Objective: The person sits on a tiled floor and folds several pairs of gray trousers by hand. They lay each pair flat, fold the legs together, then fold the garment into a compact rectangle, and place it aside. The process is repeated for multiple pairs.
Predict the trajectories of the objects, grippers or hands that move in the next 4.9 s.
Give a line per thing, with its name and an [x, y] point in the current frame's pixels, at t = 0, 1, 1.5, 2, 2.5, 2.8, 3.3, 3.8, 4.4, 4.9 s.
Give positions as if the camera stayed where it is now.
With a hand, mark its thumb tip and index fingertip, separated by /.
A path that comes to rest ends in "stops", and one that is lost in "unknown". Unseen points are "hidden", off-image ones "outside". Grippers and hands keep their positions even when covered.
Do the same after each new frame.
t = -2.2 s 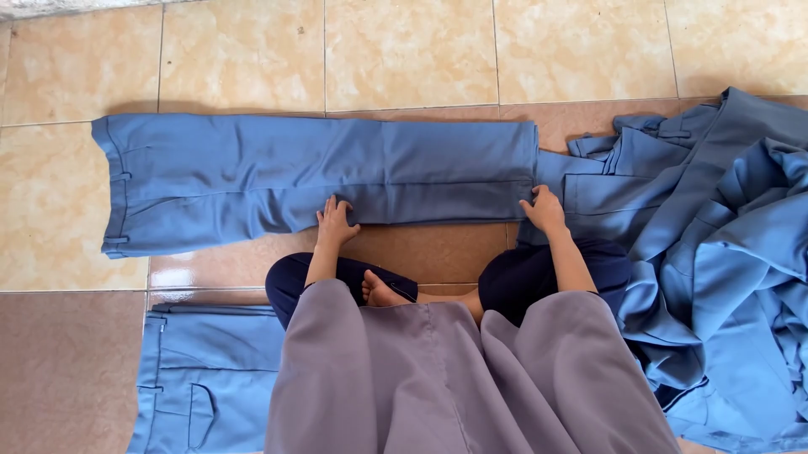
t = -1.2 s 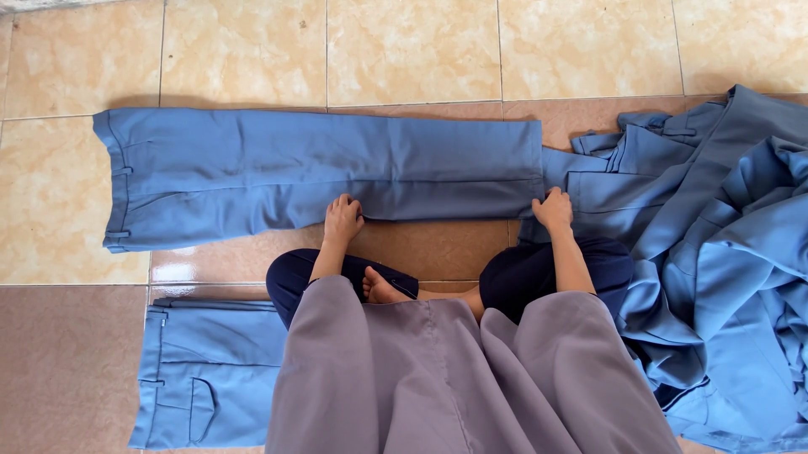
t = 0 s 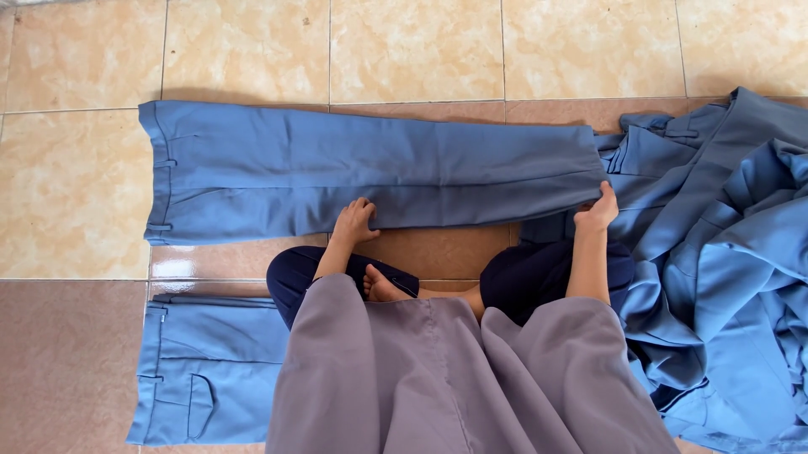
blue-gray trousers: [366, 172] [374, 173] [337, 174] [332, 175] [323, 174] [313, 175] [303, 176] [348, 175] [363, 176] [362, 176]
left hand: [379, 233]/[372, 218] [395, 226]/[390, 218] [399, 205]/[403, 210] [418, 210]/[409, 200] [393, 213]/[382, 192] [352, 196]/[344, 175] [325, 206]/[302, 201] [364, 206]/[351, 197] [366, 189]/[365, 176] [371, 205]/[366, 188]
right hand: [605, 178]/[608, 186] [576, 180]/[600, 173] [466, 212]/[464, 201] [434, 226]/[423, 217] [478, 200]/[490, 186] [462, 205]/[472, 194] [442, 225]/[449, 211] [499, 210]/[500, 210] [499, 200]/[509, 197] [509, 198]/[512, 197]

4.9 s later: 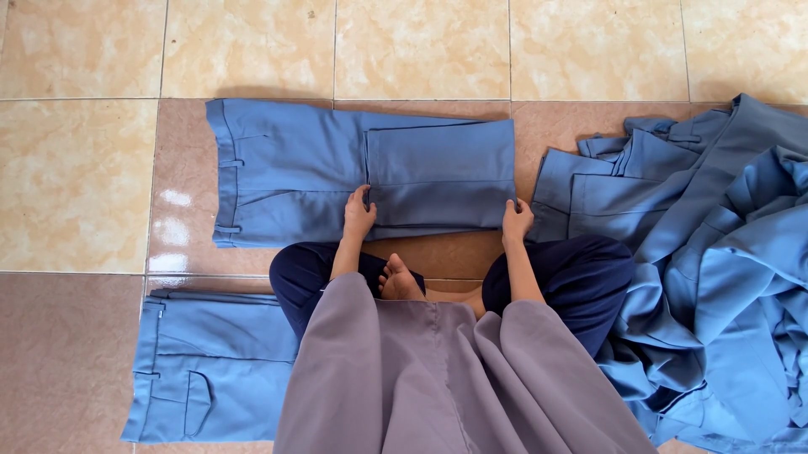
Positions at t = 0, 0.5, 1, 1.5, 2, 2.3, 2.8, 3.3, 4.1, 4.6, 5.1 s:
blue-gray trousers: [364, 174] [363, 174] [365, 173] [444, 175] [446, 173] [444, 176] [450, 169] [440, 170] [421, 170] [418, 170] [408, 170]
left hand: [372, 204]/[367, 187] [365, 196]/[372, 174] [381, 206]/[371, 184] [377, 198]/[377, 186] [357, 204]/[334, 194] [357, 206]/[335, 195] [367, 202]/[356, 190] [384, 192]/[390, 190] [378, 197]/[371, 191] [369, 189]/[365, 183] [348, 186]/[320, 176]
right hand: [510, 200]/[514, 199] [508, 201]/[512, 199] [513, 196]/[516, 193] [604, 172]/[611, 173] [515, 194]/[526, 174] [488, 227]/[489, 198] [500, 216]/[503, 194] [458, 196]/[459, 188] [460, 199]/[465, 186] [490, 193]/[498, 194] [478, 198]/[494, 191]

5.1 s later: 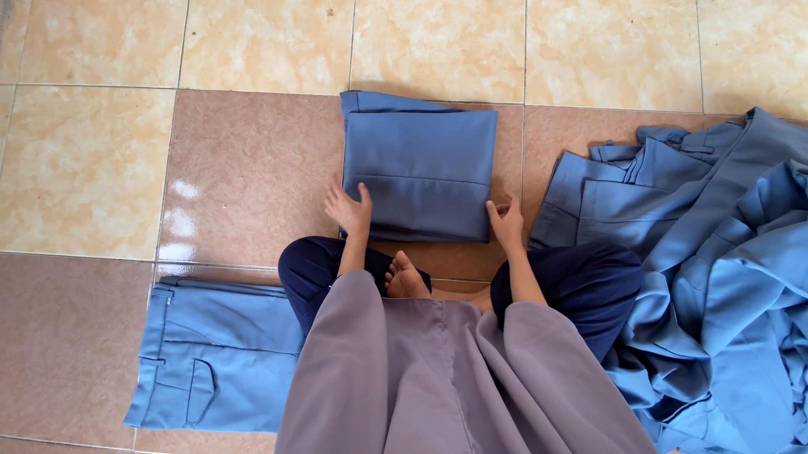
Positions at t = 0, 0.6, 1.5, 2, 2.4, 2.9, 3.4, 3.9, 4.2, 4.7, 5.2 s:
blue-gray trousers: [419, 170] [426, 161] [434, 151] [441, 157] [440, 158] [439, 160] [437, 161] [436, 162] [437, 163] stops
left hand: [359, 183]/[332, 173] [407, 217]/[392, 189] [410, 208]/[385, 194] [388, 200]/[371, 201] [394, 208]/[381, 196] [404, 202]/[393, 203] [395, 207]/[384, 206] [398, 198]/[391, 200] [390, 203]/[385, 214] [401, 206]/[390, 206] [393, 206]/[389, 199]
right hand: [489, 201]/[504, 194] [465, 223]/[472, 212] [475, 211]/[481, 211] [464, 216]/[476, 197] [480, 214]/[497, 212] [467, 219]/[481, 212] [470, 220]/[482, 211] [470, 216]/[484, 208] [475, 210]/[483, 206] [469, 216]/[483, 206] [472, 219]/[478, 208]

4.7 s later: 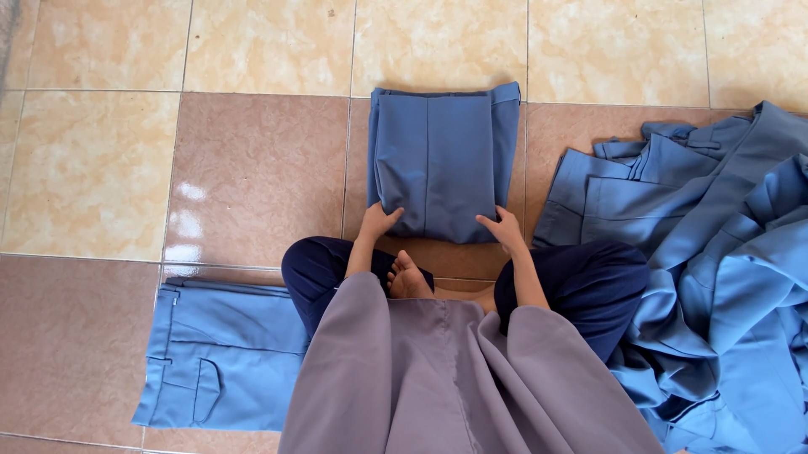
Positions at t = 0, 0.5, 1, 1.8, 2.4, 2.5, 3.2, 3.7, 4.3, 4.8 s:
blue-gray trousers: [441, 163] [444, 164] [444, 165] [443, 167] [529, 145] [507, 145] [478, 175] [464, 160] [460, 174] [461, 178]
left hand: [403, 206]/[392, 205] [395, 205]/[391, 198] [398, 209]/[372, 202] [444, 222]/[412, 193] [459, 184]/[458, 179] [431, 186]/[431, 182] [416, 204]/[399, 201] [398, 195]/[392, 197] [403, 207]/[387, 198] [399, 177]/[388, 182]
right hand: [471, 214]/[485, 205] [474, 217]/[480, 206] [478, 216]/[493, 208] [474, 210]/[495, 186] [452, 182]/[460, 154] [414, 191]/[428, 158] [519, 217]/[543, 204] [521, 195]/[532, 183] [508, 213]/[519, 208] [514, 194]/[523, 191]

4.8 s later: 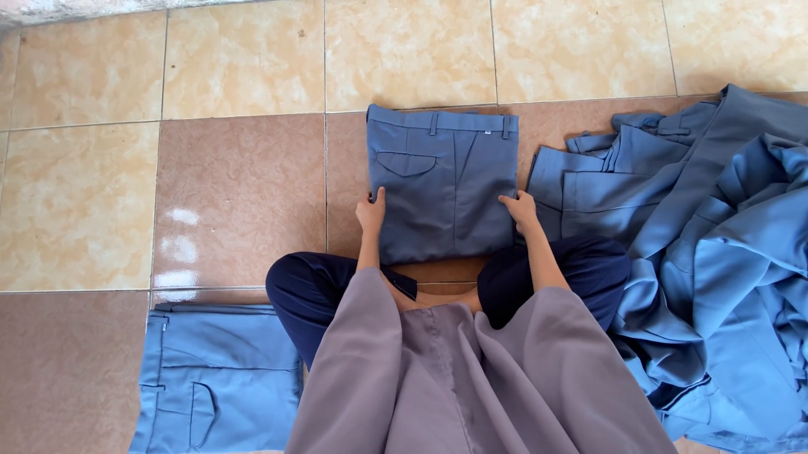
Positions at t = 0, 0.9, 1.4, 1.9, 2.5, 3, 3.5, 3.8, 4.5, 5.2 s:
blue-gray trousers: [443, 183] [428, 175] [430, 160] [430, 157] [429, 154] [428, 153] [429, 161] [429, 162] [427, 174] [433, 180]
left hand: [383, 187]/[373, 193] [392, 215]/[372, 214] [378, 204]/[363, 204] [375, 226]/[372, 210] [378, 216]/[357, 212] [398, 228]/[397, 218] [402, 243]/[397, 229] [389, 213]/[370, 198] [388, 216]/[360, 201] [394, 170]/[383, 179]
right hand: [496, 196]/[506, 192] [486, 196]/[503, 191] [478, 199]/[496, 191] [476, 227]/[484, 198] [468, 220]/[483, 177] [448, 221]/[439, 209] [439, 247]/[438, 227] [450, 214]/[457, 187] [483, 196]/[501, 195] [470, 171]/[486, 170]

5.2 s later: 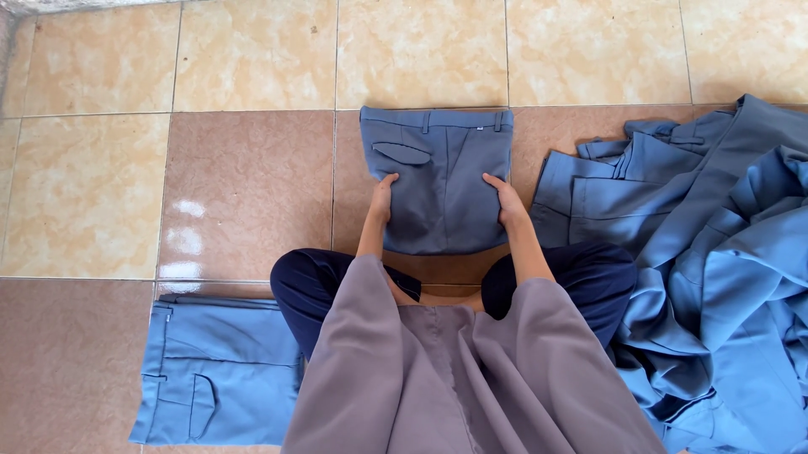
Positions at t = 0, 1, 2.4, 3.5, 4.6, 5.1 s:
blue-gray trousers: [439, 179] [270, 220] outside outside stops
left hand: [401, 168]/[389, 177] [228, 250]/[240, 247] [238, 441]/outside [315, 265]/[279, 252] [249, 294]/[211, 292] [293, 251]/[250, 234]
right hand: [477, 171]/[493, 171] [382, 183]/[391, 159] [254, 339]/[245, 313] [323, 264]/[319, 242] [236, 298]/[228, 265] [298, 247]/[301, 211]

